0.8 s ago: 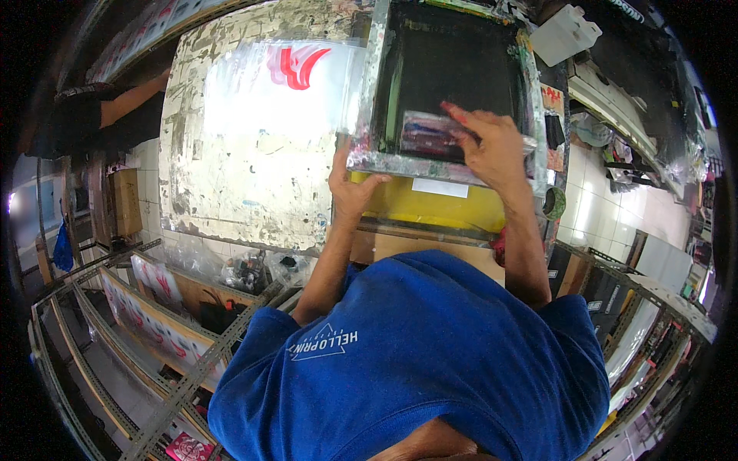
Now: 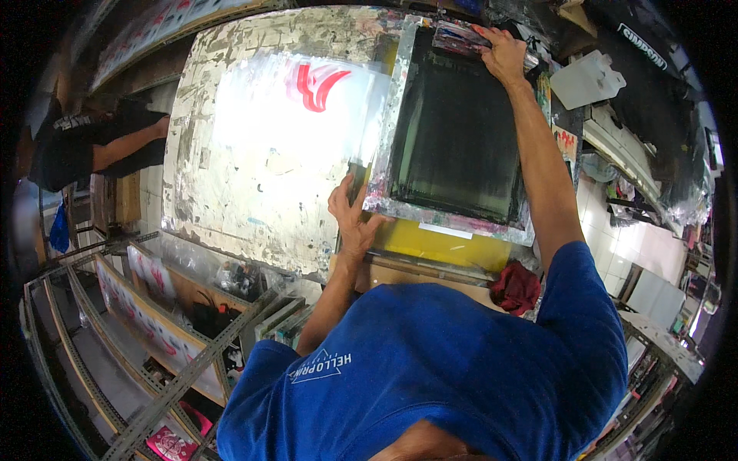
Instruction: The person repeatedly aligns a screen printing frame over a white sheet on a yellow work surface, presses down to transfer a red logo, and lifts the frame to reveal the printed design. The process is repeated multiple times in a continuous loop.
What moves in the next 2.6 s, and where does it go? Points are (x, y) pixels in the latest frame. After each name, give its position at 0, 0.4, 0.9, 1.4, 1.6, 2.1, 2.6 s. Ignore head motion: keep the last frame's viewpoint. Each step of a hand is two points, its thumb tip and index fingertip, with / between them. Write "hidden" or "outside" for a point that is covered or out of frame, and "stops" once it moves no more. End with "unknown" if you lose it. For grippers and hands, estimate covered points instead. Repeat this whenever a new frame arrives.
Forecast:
screen printing frame: (458, 129) (463, 128) (506, 72) (555, 75) (553, 73) (551, 65) (548, 58)
ink-stained squeegee: (467, 41) (481, 80) hidden hidden hidden hidden hidden
clear plastic sheet with red logo: hidden hidden (447, 140) (441, 131) (434, 119) (277, 118) (212, 130)
left hand: (390, 215)/(367, 184) (384, 208)/(361, 181) (383, 109)/(346, 86) (385, 132)/(379, 131) (371, 122)/(368, 122) (222, 155)/(220, 158) (376, 146)/(368, 138)
right hand: (477, 49)/(468, 27) (494, 81)/(494, 52) (574, 69)/(564, 17) outside outside unknown

